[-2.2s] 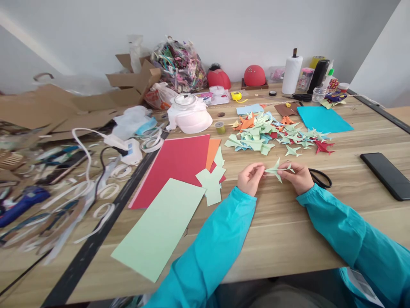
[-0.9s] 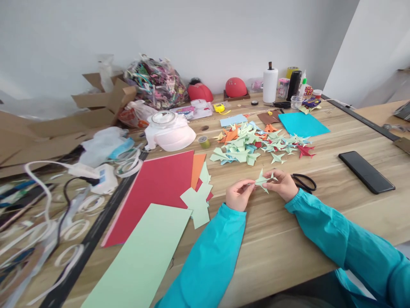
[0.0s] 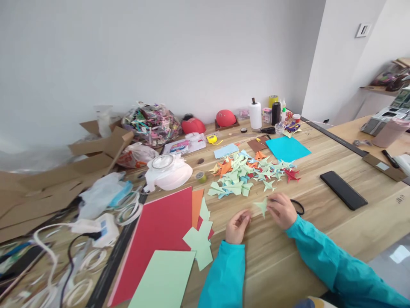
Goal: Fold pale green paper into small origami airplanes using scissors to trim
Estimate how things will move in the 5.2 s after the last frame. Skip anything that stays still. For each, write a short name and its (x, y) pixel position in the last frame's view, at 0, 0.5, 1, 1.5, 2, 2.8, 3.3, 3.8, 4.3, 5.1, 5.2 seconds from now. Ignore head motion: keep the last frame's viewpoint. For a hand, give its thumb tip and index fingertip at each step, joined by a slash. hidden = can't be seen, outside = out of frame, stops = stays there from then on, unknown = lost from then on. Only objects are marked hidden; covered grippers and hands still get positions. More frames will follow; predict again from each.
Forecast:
small pale green origami airplane: (263, 205) (292, 174) (280, 166) hidden hidden hidden hidden hidden hidden hidden hidden
large pale green paper sheet: (163, 281) (163, 281) (163, 281) (163, 281) (163, 281) outside (258, 241) (255, 215) (259, 233) (254, 223) (253, 223)
left hand: (250, 216)/(248, 210) (252, 216)/(253, 215) (253, 216)/(254, 215) (252, 215)/(254, 214) (219, 230)/(219, 223) (176, 272)/(179, 279) (222, 285)/(242, 271) (230, 245)/(245, 238) (241, 256)/(250, 255) (239, 244)/(243, 241) (240, 244)/(243, 243)
right hand: (269, 208)/(266, 208) (295, 175)/(294, 175) (282, 164)/(281, 166) (278, 212)/(274, 211) (279, 208)/(278, 210) (374, 198)/(348, 182) (279, 248)/(276, 201) (277, 223)/(266, 219) (284, 238)/(276, 235) (278, 225)/(271, 224) (278, 225)/(271, 225)

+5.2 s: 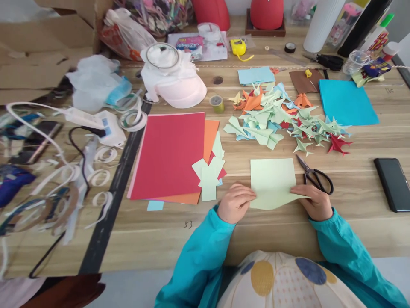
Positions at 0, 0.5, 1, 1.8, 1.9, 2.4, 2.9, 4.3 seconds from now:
large pale green paper sheet: (274, 184) (274, 181) (283, 185) (286, 188) (286, 189) (282, 187) (281, 190) (272, 178)
left hand: (254, 198)/(258, 199) (257, 199)/(255, 200) (263, 199)/(263, 199) (264, 192)/(251, 199) (264, 191)/(250, 198) (261, 189)/(257, 188) (263, 195)/(256, 195) (251, 193)/(256, 193)
right hand: (299, 195)/(291, 192) (293, 195)/(293, 196) (301, 188)/(305, 194) (304, 185)/(309, 191) (303, 185)/(309, 191) (299, 186)/(301, 186) (305, 198)/(308, 193) (293, 194)/(290, 183)

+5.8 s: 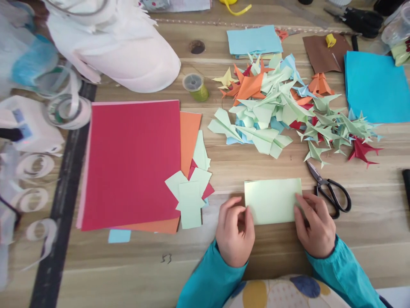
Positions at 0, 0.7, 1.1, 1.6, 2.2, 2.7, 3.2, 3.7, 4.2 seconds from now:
large pale green paper sheet: (273, 200) (275, 200) (276, 201) (280, 211) (281, 227) (302, 234) (320, 238) (326, 231) (302, 253)
left hand: (246, 210)/(246, 211) (272, 221)/(270, 205) (267, 221)/(267, 204) (260, 229)/(238, 200) (266, 260)/(245, 234) (273, 281)/(266, 262) (295, 271)/(275, 279) (319, 256)/(274, 195) unknown
right hand: (297, 210)/(296, 195) (297, 209)/(296, 196) (302, 210)/(300, 200) (313, 216)/(313, 208) (315, 222)/(310, 220) (342, 233)/(337, 221) (359, 235)/(346, 220) (348, 269)/(348, 275) (276, 302)/(278, 280)

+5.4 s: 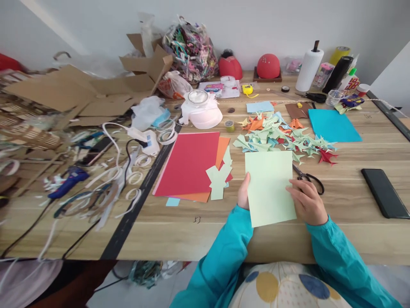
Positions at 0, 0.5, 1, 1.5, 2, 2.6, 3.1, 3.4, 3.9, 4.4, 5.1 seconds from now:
large pale green paper sheet: (270, 187) (278, 193) (271, 187) stops
left hand: (249, 171)/(267, 170) (250, 177)/(250, 171) (260, 199)/(259, 206) (254, 191)/(255, 197) (252, 191)/(250, 188) (276, 205)/(273, 184) stops
right hand: (296, 194)/(285, 189) (300, 203)/(290, 194) (292, 199)/(289, 195) (286, 183)/(294, 177) (286, 189)/(285, 181) (286, 190)/(285, 181) (285, 190)/(284, 181) (285, 190)/(284, 180) (284, 189)/(284, 181) (285, 189)/(284, 180) (285, 189)/(286, 178)

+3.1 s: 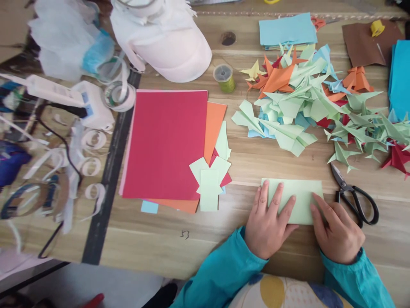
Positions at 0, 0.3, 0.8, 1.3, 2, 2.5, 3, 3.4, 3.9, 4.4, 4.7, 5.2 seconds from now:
left hand: (296, 227)/(295, 197) (296, 227)/(295, 197) (296, 225)/(294, 198) (296, 224)/(294, 198) (298, 226)/(295, 197) (297, 224)/(295, 197) (297, 224)/(295, 197) (297, 224)/(295, 197) (298, 226)/(295, 196) (299, 227)/(295, 196) (296, 222)/(295, 197) (292, 215)/(296, 196)

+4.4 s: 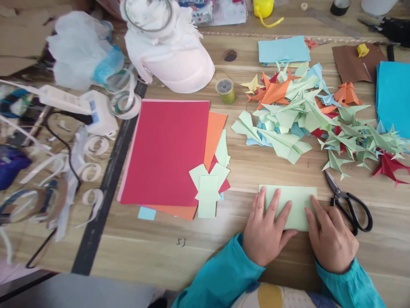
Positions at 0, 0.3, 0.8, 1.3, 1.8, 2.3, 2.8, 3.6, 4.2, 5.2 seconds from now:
left hand: (296, 234)/(292, 203) (293, 229)/(291, 204) (289, 222)/(292, 203) (281, 222)/(293, 206) (255, 228)/(266, 211) (293, 251)/(293, 220) unknown
right hand: (309, 211)/(314, 197) (307, 212)/(312, 197) (302, 216)/(309, 196) (299, 215)/(306, 194) (297, 214)/(307, 192) (298, 216)/(307, 194) (305, 217)/(324, 198) (297, 228)/(291, 217) (297, 224)/(287, 218) (294, 231)/(284, 223)

